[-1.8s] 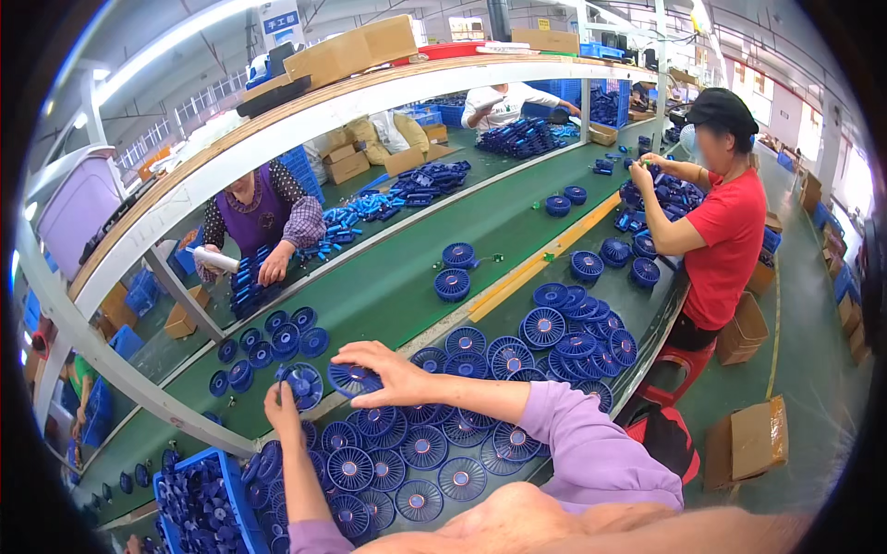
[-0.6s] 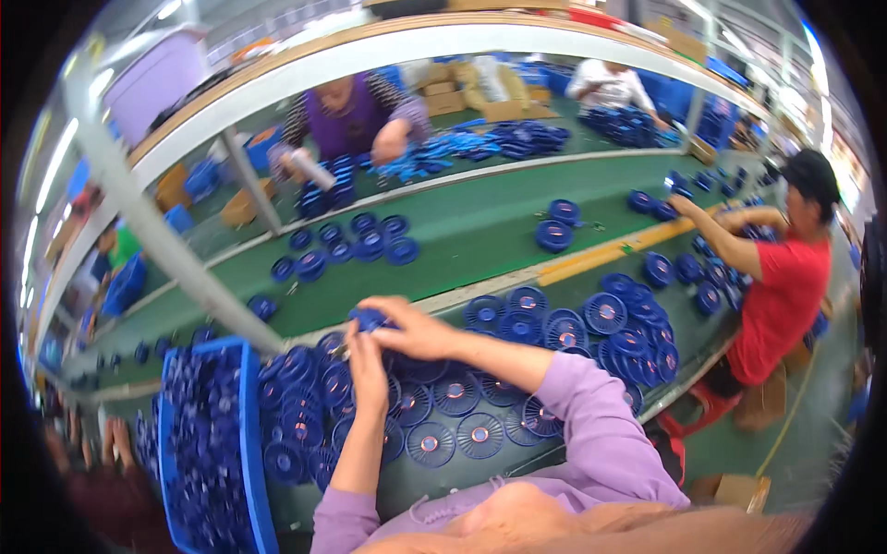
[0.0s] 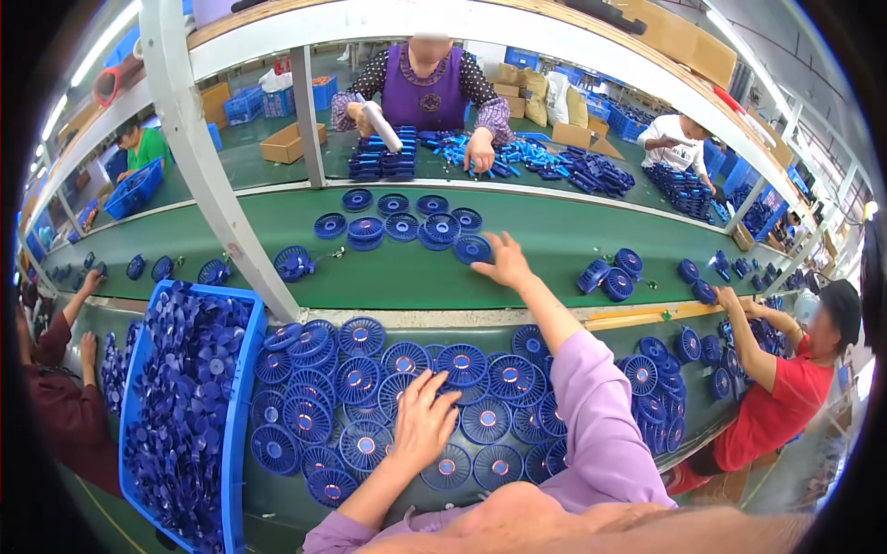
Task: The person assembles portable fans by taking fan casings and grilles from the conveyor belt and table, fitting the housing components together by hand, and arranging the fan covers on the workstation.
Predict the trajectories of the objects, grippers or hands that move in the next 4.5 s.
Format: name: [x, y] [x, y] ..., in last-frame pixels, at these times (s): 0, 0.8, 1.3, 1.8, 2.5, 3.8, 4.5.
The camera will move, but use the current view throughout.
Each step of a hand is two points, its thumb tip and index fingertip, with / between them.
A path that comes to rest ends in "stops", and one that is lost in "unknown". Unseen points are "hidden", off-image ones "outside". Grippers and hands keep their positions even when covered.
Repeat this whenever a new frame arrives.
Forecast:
stack of blue fan grilles: [473, 249] [452, 227] [449, 204] [501, 225] [613, 340] hidden hidden
stack of blue fan grilles: [394, 205] [394, 205] [394, 205] [394, 205] [394, 205] [435, 201] [475, 223]
left hand: [455, 413]/[456, 395] [456, 419]/[461, 399] [449, 436]/[453, 418] [432, 429]/[444, 409] [450, 412]/[454, 396] [456, 423]/[462, 408] [454, 420]/[460, 404]
right hand: [475, 266]/[487, 233] [449, 246]/[449, 217] [445, 219]/[454, 192] [487, 247]/[498, 211] [615, 344]/[611, 324] [428, 213]/[440, 188] [466, 249]/[465, 204]

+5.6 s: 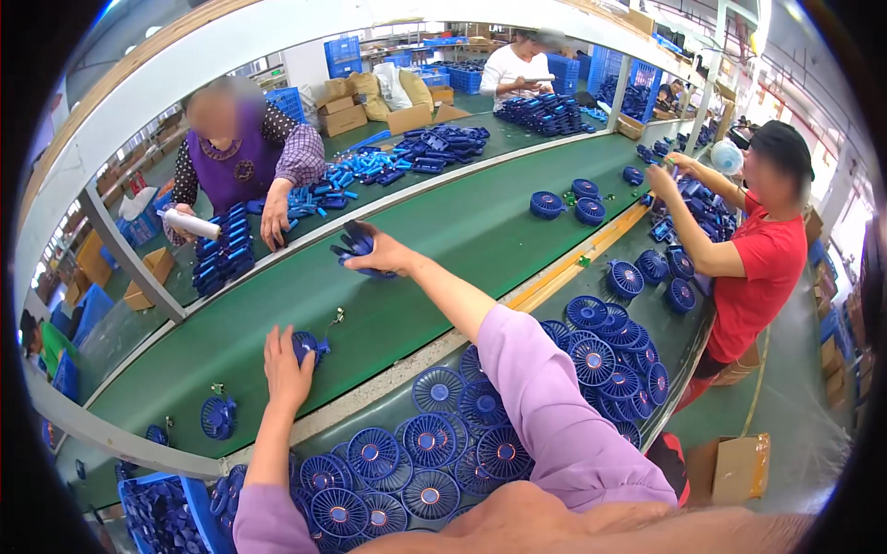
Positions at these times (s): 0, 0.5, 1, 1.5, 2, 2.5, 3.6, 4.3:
blue fan casing with blades: [304, 349] [320, 362] [304, 382] [278, 451] [297, 497] [321, 481] [351, 495] [311, 475]
stack of blue fan grilles: [364, 251] [385, 242] [399, 245] [374, 430] [401, 484] [411, 487] hidden hidden
round blue fan grille: hidden hidden hidden hidden hidden [448, 438] [360, 500] [315, 464]
left hand: [307, 357]/[289, 329] [307, 354]/[299, 351] [281, 381]/[283, 373] [270, 436]/[277, 423] [285, 469]/[292, 447] [307, 455]/[317, 436] [318, 453]/[341, 429] [331, 441]/[296, 416]
right hand: [347, 270]/[354, 220] [386, 272]/[384, 217] [396, 273]/[402, 219] [407, 448]/[351, 400] [431, 499]/[386, 483] [454, 451]/[440, 436] [376, 496]/[336, 445] [326, 418]/[302, 407]

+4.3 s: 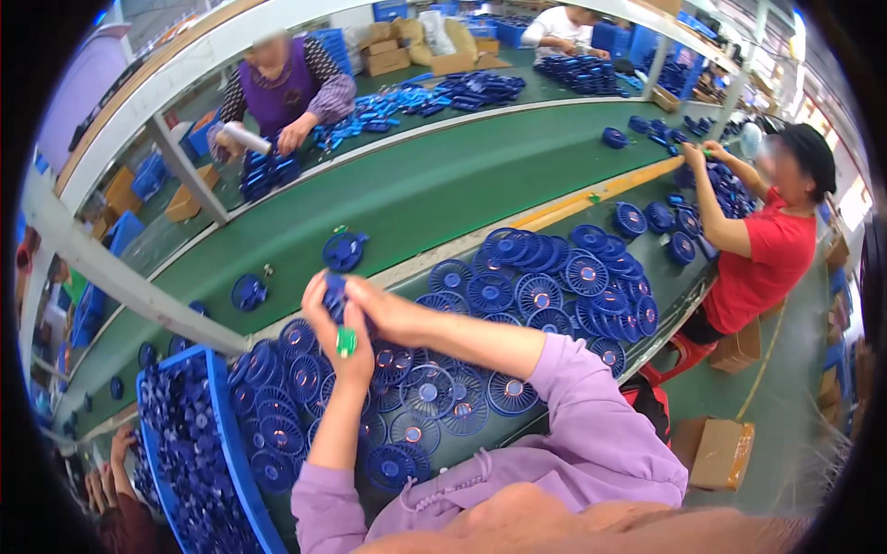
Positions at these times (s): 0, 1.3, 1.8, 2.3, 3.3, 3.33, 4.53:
blue fan casing with blades: [337, 298] [517, 182] stops
blue fan casing with blades: [344, 251] [358, 281] [356, 339] [316, 356] [522, 196] stops
blue fan casing with blades: [249, 291] [249, 291] [249, 291] [249, 291] [317, 271] [322, 266] [346, 356]
round blue fan grille: [341, 296] [517, 179] stops
round blue fan grille: hidden [442, 258] [362, 338] [320, 351] [522, 193] stops
round blue fan grille: hidden hidden hidden hidden [380, 370] [382, 365] [354, 359]
left hand: [353, 300]/[327, 279] [320, 270]/[349, 259] [322, 320]/[344, 299] [295, 362]/[302, 339] [318, 256]/[319, 239] [321, 257]/[321, 244] [316, 355]/[337, 335]
right hand: [352, 283]/[332, 279] [438, 270]/[426, 244] [363, 350]/[337, 307] [328, 373]/[315, 316] [406, 403]/[371, 367] [403, 401]/[373, 364] [366, 401]/[329, 350]

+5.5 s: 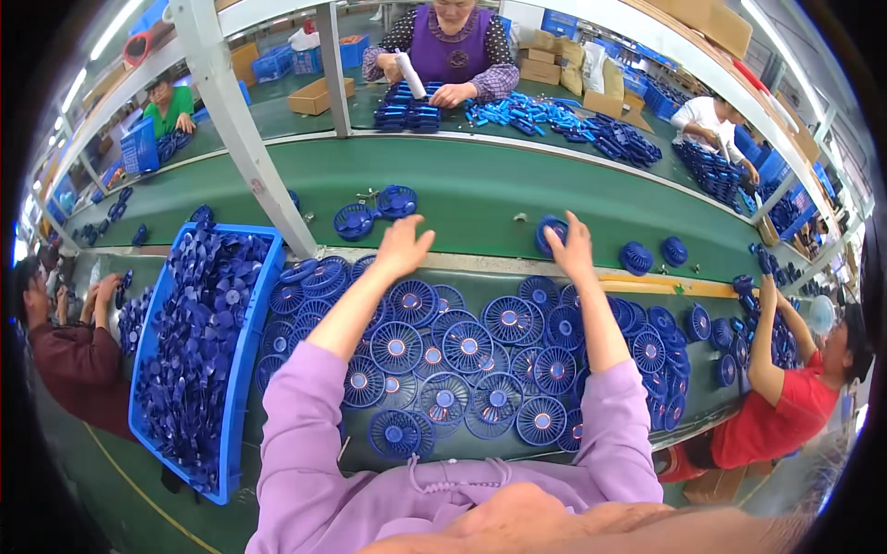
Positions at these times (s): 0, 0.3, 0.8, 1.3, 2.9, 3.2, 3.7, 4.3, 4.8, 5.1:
blue fan casing with blades: [552, 235] [663, 250] stops
blue fan casing with blades: [396, 202] [403, 202] [430, 204] [473, 295] [491, 337] [517, 307] [563, 242] [624, 243] stops
blue fan casing with blades: [355, 222] [355, 222] [355, 222] [355, 222] [355, 222] [355, 222] [355, 222] [487, 233] [483, 261] [475, 295]
round blue fan grille: [552, 233] [583, 236] [583, 236] [583, 236] [583, 236] [583, 236] hidden hidden hidden hidden
round blue fan grille: [509, 319] [509, 319] [510, 315] [498, 295] [458, 320] [486, 293] [554, 240] [622, 242] stops
round blue fan grille: hidden hidden hidden hidden hidden hidden hidden [533, 306] [538, 268] [494, 299]
left hand: [422, 234]/[410, 216] [396, 208]/[383, 199] [399, 192]/[395, 191] [426, 258]/[449, 260] [429, 314]/[417, 287] [431, 283]/[432, 257] [499, 247]/[495, 219] [476, 220]/[477, 218] [441, 241]/[455, 238] [433, 266]/[464, 267]
right hand: [539, 232]/[555, 215] [516, 327]/[521, 286] [505, 323]/[519, 291] [502, 291]/[502, 258] [447, 313]/[430, 281] [447, 302]/[451, 258] [524, 238]/[517, 244] [508, 344]/[511, 296] [487, 301]/[508, 242] [453, 331]/[464, 266]

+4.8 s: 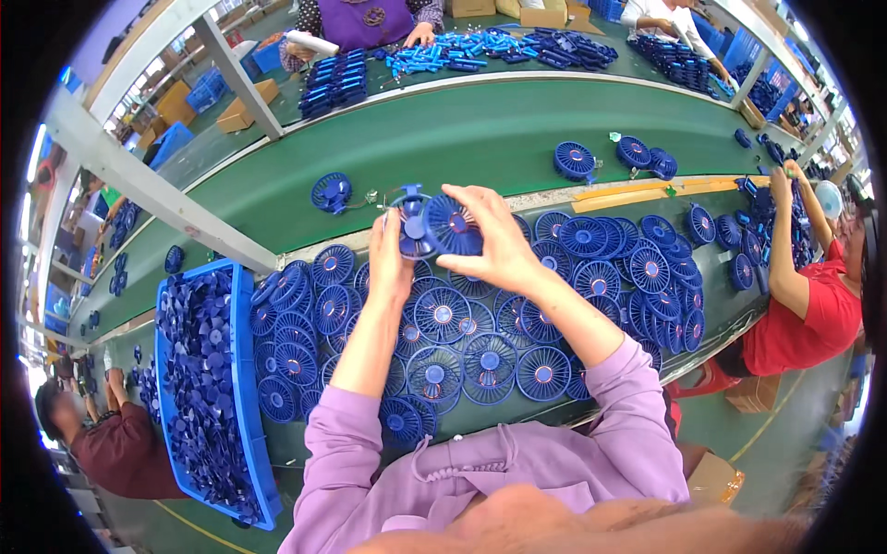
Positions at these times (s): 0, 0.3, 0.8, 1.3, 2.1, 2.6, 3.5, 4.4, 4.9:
blue fan casing with blades: [416, 226] [404, 277] [358, 269] [517, 156] [573, 169] stops
blue fan casing with blades: [331, 191] [331, 191] [331, 191] [331, 191] [360, 201] [396, 276] [424, 259] [562, 137] [562, 137]
blue fan casing with blades: hidden hidden [239, 241] [239, 241] [239, 241] [239, 241] [239, 241] [315, 203] [375, 210]
round blue fan grille: [453, 226] [413, 276] [373, 257] [522, 155] [569, 160] [569, 160] [569, 160] [569, 160] hidden
round blue fan grille: hidden hidden hidden [443, 314] [422, 275] [404, 280] [381, 293] [489, 154] [489, 154]
round blue fan grille: hidden hidden hidden hidden hidden hidden hidden [461, 300] [461, 226]
left hand: [385, 211]/[402, 202] [383, 240]/[419, 229] [382, 247]/[372, 219] [348, 187]/[334, 169] [340, 192]/[337, 184] [352, 267]/[386, 248] [390, 307]/[352, 282] [308, 212]/[294, 214] [345, 205]/[345, 204]
right hand: [446, 261]/[448, 191] [422, 302]/[409, 233] [399, 248]/[392, 219] [494, 199]/[503, 162] [421, 315]/[404, 245] [404, 315]/[381, 256] [394, 272]/[374, 260] [432, 334]/[409, 290] [422, 286]/[398, 227]

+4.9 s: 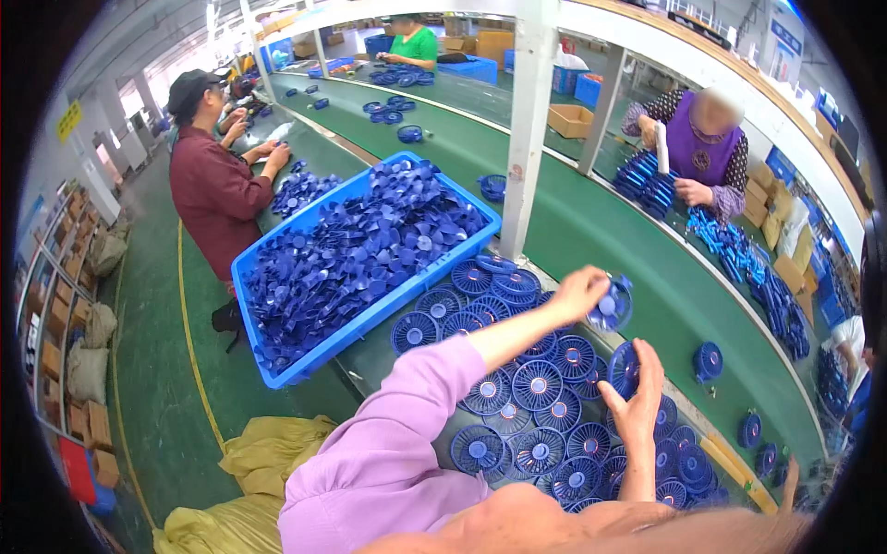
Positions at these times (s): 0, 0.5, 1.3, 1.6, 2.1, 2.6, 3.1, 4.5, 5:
blue fan casing with blades: [607, 305] [600, 371] [645, 358] [689, 366] stops
round blue fan grille: [625, 371] [608, 372] [648, 358] [691, 364] stops
left hand: [606, 284]/[602, 280] [599, 339]/[617, 352] [602, 396]/[610, 363] [495, 478]/[531, 459] [516, 485]/[552, 473] [531, 477]/[566, 455] [529, 478]/[563, 455] [527, 470]/[561, 448] [536, 462]/[569, 438]
right hand: [603, 391]/[638, 345] [573, 403]/[614, 352] [646, 357]/[658, 340] [648, 411]/[667, 391] [562, 480]/[590, 450] [625, 453]/[657, 428] [644, 423]/[671, 404] outside outside

